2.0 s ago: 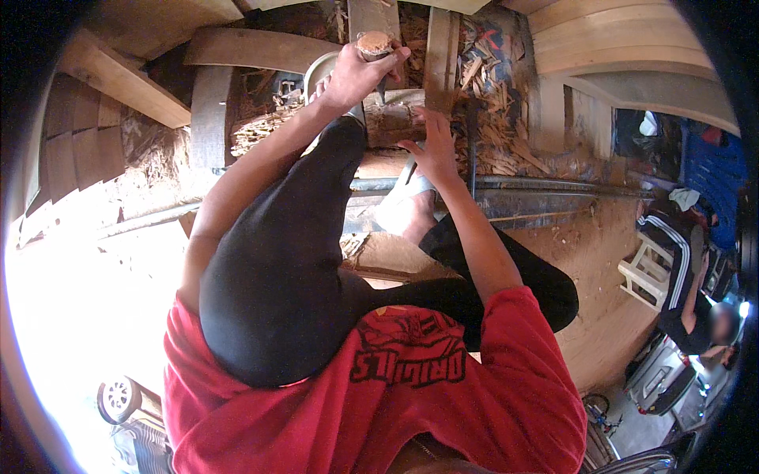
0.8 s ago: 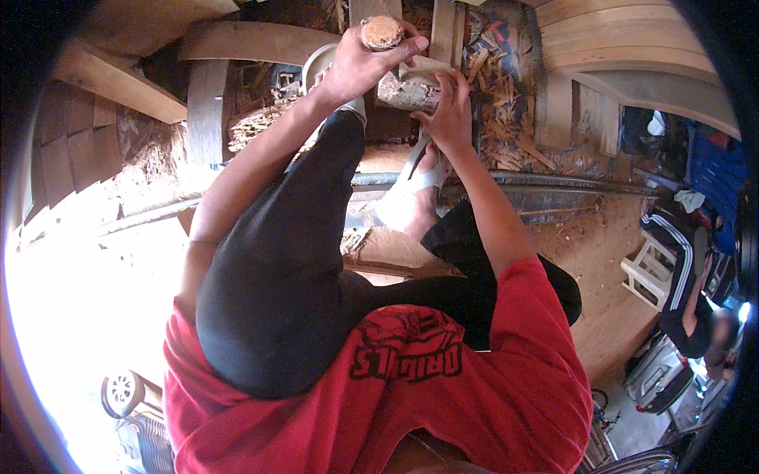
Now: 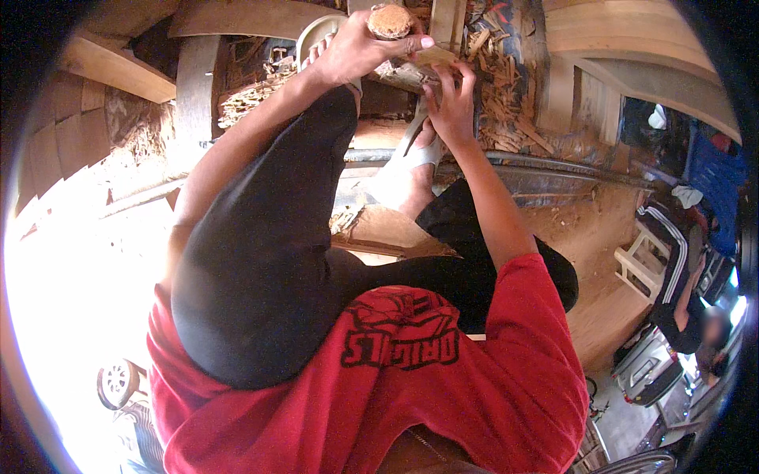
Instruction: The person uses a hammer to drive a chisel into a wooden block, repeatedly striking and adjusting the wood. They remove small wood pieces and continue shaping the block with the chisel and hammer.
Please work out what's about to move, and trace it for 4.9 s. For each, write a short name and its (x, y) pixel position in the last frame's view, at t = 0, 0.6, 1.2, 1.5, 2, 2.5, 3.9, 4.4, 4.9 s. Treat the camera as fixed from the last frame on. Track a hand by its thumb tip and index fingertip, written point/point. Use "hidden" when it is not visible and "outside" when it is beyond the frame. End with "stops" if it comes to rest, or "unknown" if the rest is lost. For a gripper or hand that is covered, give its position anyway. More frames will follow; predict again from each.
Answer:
wooden-handled chisel: (390, 33) (390, 31) (373, 27) (386, 30) (396, 32) (393, 36) (420, 20) (413, 34) (408, 30)
claw hammer with blue handle: (480, 118) (480, 118) (480, 118) (480, 118) (485, 130) (491, 134) (651, 264) (610, 213) (625, 229)
rough wooden block: (417, 70) (416, 68) (405, 56) (406, 57) (414, 65) stops
left hand: (424, 41)/(415, 39) (422, 42)/(409, 43) (408, 13)/(408, 15) (415, 3)/(413, 9) (423, 25)/(421, 23) (415, 28)/(412, 28) (446, 35)/(436, 33) (448, 44)/(436, 40) (440, 43)/(429, 37)
right hand: (426, 88)/(435, 63) (424, 86)/(437, 64) (417, 71)/(424, 31) (443, 62)/(461, 34) (461, 128)/(482, 118) (459, 135)/(470, 129) (561, 147)/(561, 137) (553, 146)/(551, 139) (552, 148)/(552, 146)

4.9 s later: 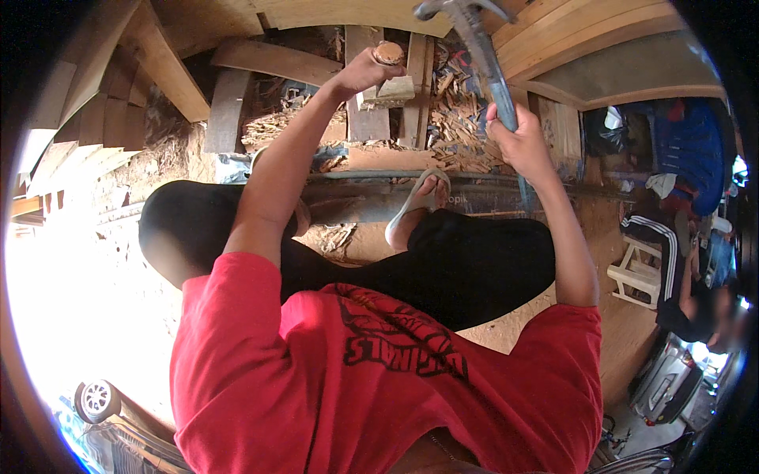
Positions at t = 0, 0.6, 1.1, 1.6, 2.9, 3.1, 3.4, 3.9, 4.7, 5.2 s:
wooden-handled chisel: (384, 66) (388, 70) (387, 65) (391, 67) (398, 64) (397, 65) (395, 58) (396, 56) (374, 49) (373, 49)
claw hammer with blue handle: (498, 90) (491, 89) (495, 86) (488, 90) (500, 99) (482, 150) (458, 121) (446, 113) (458, 73) (464, 47)
left hand: (405, 73)/(399, 71) (410, 76)/(405, 72) (408, 72)/(402, 70) (409, 75)/(406, 71) (417, 72)/(410, 70) (416, 70)/(407, 68) (416, 65)/(409, 58) (416, 64)/(402, 55) (389, 50)/(387, 53) (389, 48)/(386, 51)
right hand: (489, 125)/(489, 123) (488, 118)/(490, 121) (488, 118)/(489, 121) (483, 119)/(489, 124) (496, 128)/(497, 125) (474, 154)/(476, 152) (443, 123)/(449, 125) (429, 112)/(433, 109) (472, 106)/(470, 101) (470, 95)/(467, 88)

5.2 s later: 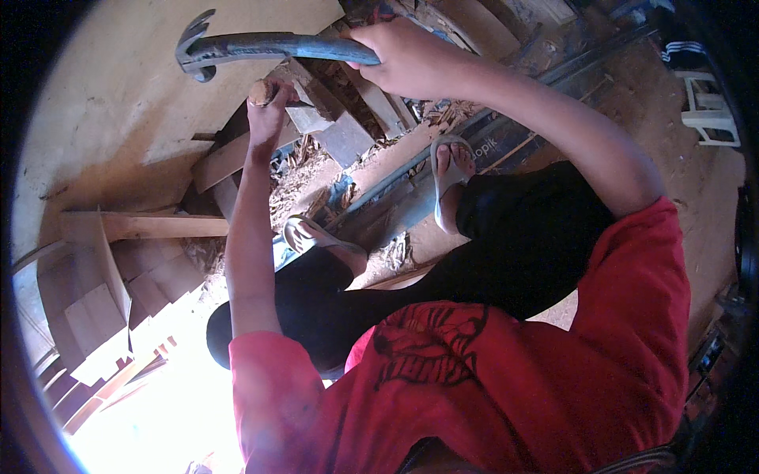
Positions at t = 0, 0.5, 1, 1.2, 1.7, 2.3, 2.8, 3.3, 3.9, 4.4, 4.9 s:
wooden-handled chisel: (277, 98) (284, 98) (287, 95) (290, 98) (296, 101) (288, 110) (253, 133) (270, 137) (395, 129) (391, 141) (386, 153)
claw hammer with blue handle: (302, 46) (332, 69) (311, 42) (343, 67) (435, 87) (410, 103) (434, 111) stops
rough wooden block: (313, 109) (313, 109) (313, 109) (313, 109) (313, 109) (313, 109) (313, 109) (313, 109) (275, 123) (330, 126) (332, 135)
left hand: (288, 84)/(290, 88) (294, 84)/(294, 87) (297, 84)/(298, 88) (297, 83)/(298, 87) (306, 90)/(304, 93) (300, 100)/(297, 103) (239, 106)/(242, 106) (271, 122)/(269, 119) (306, 118)/(262, 140) (338, 154)/(301, 121) (345, 161)/(304, 131)
right hand: (366, 73)/(360, 67) (386, 86)/(379, 78) (377, 74)/(378, 69) (392, 81)/(392, 78) (450, 103)/(453, 93) (401, 118)/(396, 101) (334, 121)/(321, 94) (321, 158)/(306, 123) (418, 139)/(415, 124) (355, 107)/(341, 97) (318, 128)/(313, 126)

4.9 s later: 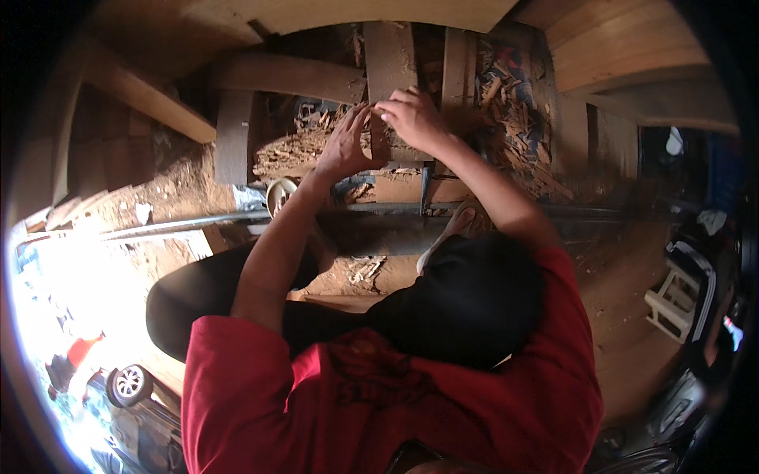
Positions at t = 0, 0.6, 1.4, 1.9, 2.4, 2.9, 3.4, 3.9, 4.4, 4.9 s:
wooden-handled chisel: (426, 185) (426, 185) (426, 185) (426, 185) (426, 185) (422, 162) (434, 168) (431, 179) (426, 196) (425, 185)
rough wooden block: (397, 135) (399, 136) (401, 132) (402, 136) (399, 130) (373, 121) (378, 121) (393, 113) (369, 135) (376, 143)
left hand: (382, 162)/(367, 104) (385, 161)/(372, 101) (374, 158)/(378, 96) (378, 132)/(365, 104) (381, 124)/(360, 112) (394, 114)/(384, 83) (363, 117)/(356, 89) (374, 128)/(365, 99) (389, 122)/(372, 106) (390, 128)/(370, 105)
right hand: (385, 114)/(380, 108) (393, 110)/(395, 108) (411, 89)/(408, 93) (485, 103)/(503, 81) (397, 169)/(431, 112) (417, 185)/(436, 171) (410, 163)/(429, 144) (395, 124)/(411, 93) (415, 157)/(434, 148) (410, 136)/(428, 124)

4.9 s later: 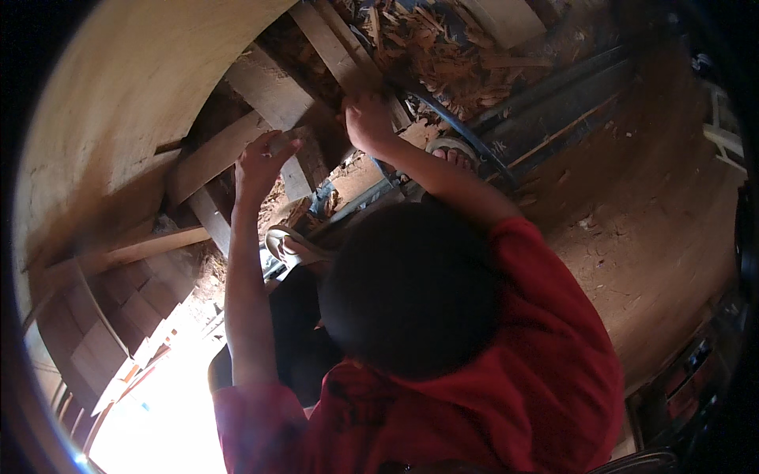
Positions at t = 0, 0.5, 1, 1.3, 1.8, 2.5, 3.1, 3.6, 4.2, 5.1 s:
wooden-handled chisel: (376, 160) (363, 142) (344, 86) (334, 101) (312, 116) (293, 114) (295, 112) (291, 114) (299, 116) (292, 113)
claw hammer with blue handle: (453, 121) (453, 121) (453, 121) (453, 121) (453, 121) (439, 109) (431, 86) (376, 97) (375, 99) (373, 90)
rough wooden block: (298, 164) (300, 163) (299, 164) (298, 167) (300, 171) (312, 157) stops
left hand: (298, 143)/(277, 134) (274, 141)/(258, 132) (261, 141)/(264, 136) (263, 143)/(267, 143) (271, 139)/(257, 130) (310, 120)/(304, 117) (312, 121)/(307, 115) (310, 119)/(302, 111) (319, 123)/(311, 118) (306, 120)/(301, 114)
right hand: (340, 123)/(348, 100) (349, 139)/(357, 115) (316, 100)/(304, 73) (312, 114)/(304, 89) (301, 134)/(282, 115) (444, 124)/(454, 109) (448, 112)/(456, 109) (422, 131)/(429, 123) (427, 142)/(427, 124) (418, 139)/(420, 122)

